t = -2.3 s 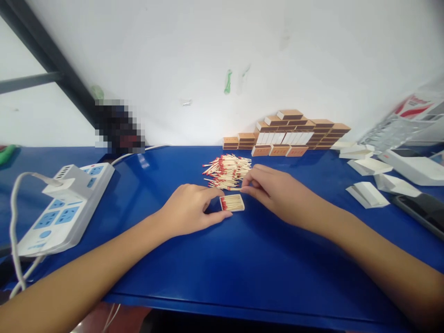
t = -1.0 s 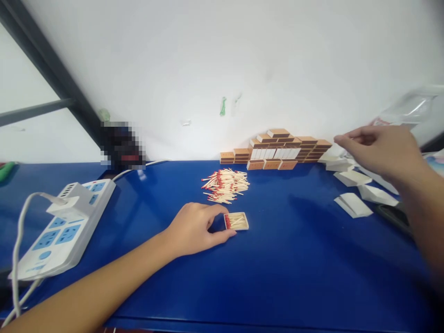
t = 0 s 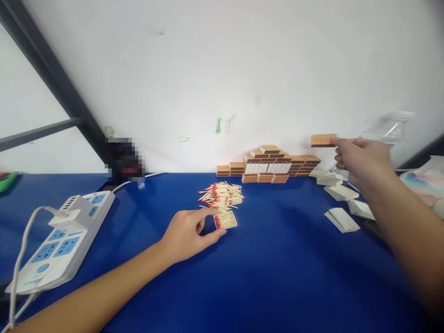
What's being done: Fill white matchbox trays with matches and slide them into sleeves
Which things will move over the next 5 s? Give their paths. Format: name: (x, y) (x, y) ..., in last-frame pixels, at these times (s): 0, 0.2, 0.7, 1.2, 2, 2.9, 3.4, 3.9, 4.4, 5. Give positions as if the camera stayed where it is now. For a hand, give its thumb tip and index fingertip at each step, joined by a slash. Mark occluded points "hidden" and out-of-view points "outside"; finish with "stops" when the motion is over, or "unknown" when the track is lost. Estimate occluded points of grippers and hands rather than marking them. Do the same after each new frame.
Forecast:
white matchbox tray: (225, 220) (222, 211) (223, 210) hidden hidden hidden hidden hidden hidden hidden
orange matchbox sleeve: (323, 141) (260, 187) (242, 207) (227, 218) (223, 164) stops
white matchbox tray: (345, 219) (345, 219) (345, 219) (345, 219) (345, 219) (330, 195) (233, 239) (233, 242) (232, 242) (228, 232)
left hand: (223, 231)/(217, 217) (219, 223)/(214, 207) (220, 224)/(215, 205) (225, 237)/(220, 211) (222, 165)/(219, 168) (219, 215)/(217, 214) (238, 260)/(228, 232) (231, 253)/(224, 238) (232, 253)/(221, 240) (228, 243)/(219, 234)
right hand: (324, 143)/(329, 152) (273, 180)/(280, 191) (249, 204)/(261, 217) (239, 218)/(230, 215) (261, 192)/(257, 193) (310, 199)/(320, 193) (248, 211)/(246, 208) (222, 189)/(222, 185) (221, 190)/(226, 193) (227, 188)/(232, 192)

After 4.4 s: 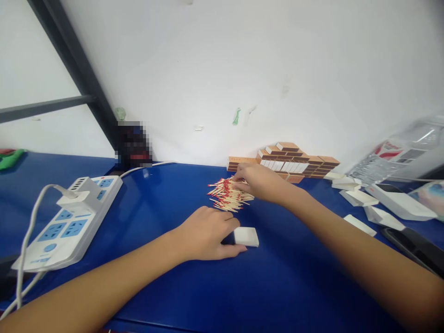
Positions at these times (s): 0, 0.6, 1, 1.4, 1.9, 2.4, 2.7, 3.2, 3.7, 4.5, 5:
white matchbox tray: (246, 237) (243, 226) (243, 225) (244, 225) (245, 226) (246, 225) (245, 224) (246, 224) (247, 228) stops
bunch of red-tipped matches: hidden (239, 178) (245, 218) (243, 224) (243, 227) (245, 226) (245, 226) (245, 225) (245, 228) stops
left hand: (245, 248)/(233, 234) (241, 238)/(230, 228) (244, 238)/(230, 223) (242, 235)/(228, 225) (242, 235)/(230, 225) (242, 235)/(232, 224) (241, 235)/(231, 224) (242, 235)/(231, 224) (244, 239)/(234, 227) stops
right hand: (234, 184)/(237, 187) (241, 181)/(245, 186) (253, 219)/(252, 224) (248, 224)/(253, 230) (248, 226)/(250, 232) (253, 222)/(252, 222) (258, 226)/(262, 232) (259, 225)/(260, 230) (251, 227)/(253, 233) (251, 228)/(255, 236) (254, 226)/(253, 231)

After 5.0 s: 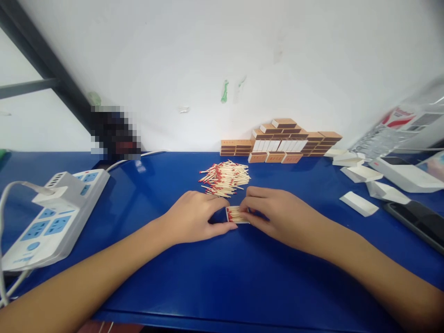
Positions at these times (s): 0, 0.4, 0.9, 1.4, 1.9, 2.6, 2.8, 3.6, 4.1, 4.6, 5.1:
bunch of red-tipped matches: hidden hidden hidden hidden hidden (240, 181) (239, 183) (235, 205) (236, 208) (236, 209) (235, 212)
right hand: (244, 211)/(244, 217) (247, 208)/(250, 213) (247, 203)/(247, 207) (244, 190)/(246, 188) (240, 183)/(244, 183) (243, 186)/(247, 188) (244, 184)/(249, 187) (239, 208)/(242, 212) (243, 206)/(245, 211) (246, 206)/(248, 210) (239, 208)/(243, 213)

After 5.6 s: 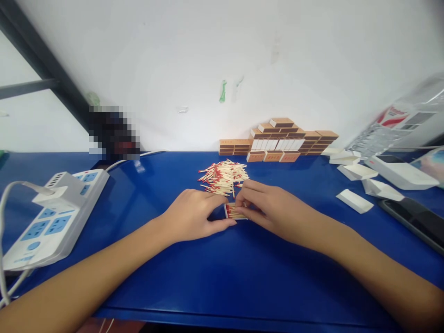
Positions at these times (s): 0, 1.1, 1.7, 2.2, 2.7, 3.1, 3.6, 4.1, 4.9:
white matchbox tray: (236, 212) (247, 228) (237, 209) (236, 211) (237, 210) (233, 206) (235, 207) (237, 210) (231, 200)
few red-tipped matches: hidden hidden hidden (244, 187) (243, 186) (235, 197) (233, 205) hidden hidden
left hand: (234, 222)/(224, 212) (242, 239)/(236, 222) (235, 220)/(226, 207) (233, 221)/(227, 208) (234, 220)/(226, 208) (231, 215)/(224, 202) (232, 216)/(226, 203) (237, 224)/(229, 209) (228, 210)/(222, 197)
right hand: (237, 210)/(242, 215) (237, 189)/(237, 192) (244, 193)/(245, 197) (248, 184)/(252, 188) (249, 185)/(252, 188) (243, 193)/(246, 198) (240, 206)/(243, 211) (251, 180)/(254, 179) (254, 180)/(256, 183)

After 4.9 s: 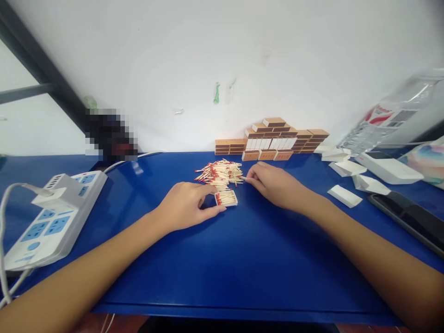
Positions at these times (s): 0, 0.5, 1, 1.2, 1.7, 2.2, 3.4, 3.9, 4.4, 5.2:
white matchbox tray: (226, 198) (228, 202) (229, 203) (232, 205) (230, 207) (227, 200) (229, 204) (229, 206) stops
few red-tipped matches: (242, 179) (228, 201) (229, 202) hidden hidden hidden hidden hidden hidden hidden
few red-tipped matches: hidden hidden hidden hidden (239, 182) (248, 170) (228, 203) (229, 205) (229, 207) hidden
left hand: (224, 208)/(218, 195) (225, 213)/(222, 198) (227, 214)/(222, 200) (228, 214)/(223, 201) (226, 215)/(220, 203) (224, 210)/(220, 197) (225, 213)/(220, 200) (226, 215)/(221, 201) (227, 219)/(221, 206) (226, 219)/(215, 210)
right hand: (249, 178)/(251, 182) (235, 203)/(238, 210) (238, 197)/(239, 200) (248, 180)/(249, 183) (244, 181)/(246, 184) (256, 168)/(258, 174) (234, 206)/(237, 212) (238, 199)/(238, 202) (233, 205)/(237, 208) (232, 211)/(230, 220)

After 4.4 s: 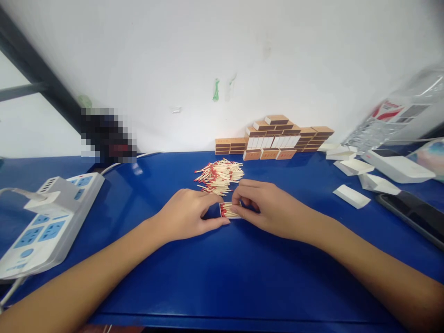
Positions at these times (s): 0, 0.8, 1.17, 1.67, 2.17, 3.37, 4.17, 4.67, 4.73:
white matchbox tray: (231, 210) (230, 211) (231, 212) (231, 213) (230, 214) (233, 201) (232, 197) (224, 181) (224, 181)
orange matchbox sleeve: (323, 130) (323, 130) (323, 130) (323, 130) (323, 130) (323, 130) (340, 120) (245, 171) (246, 171)
left hand: (228, 221)/(222, 208) (227, 222)/(216, 212) (227, 222)/(216, 211) (226, 223)/(218, 212) (223, 222)/(222, 212) (228, 211)/(223, 197) (227, 208)/(224, 193) (219, 193)/(215, 177) (219, 193)/(215, 178)
right hand: (235, 207)/(239, 210) (234, 214)/(231, 223) (238, 216)/(229, 224) (239, 216)/(233, 228) (240, 209)/(237, 212) (335, 127)/(334, 138) (343, 119)/(341, 125) (249, 165)/(257, 180) (251, 164)/(258, 181)

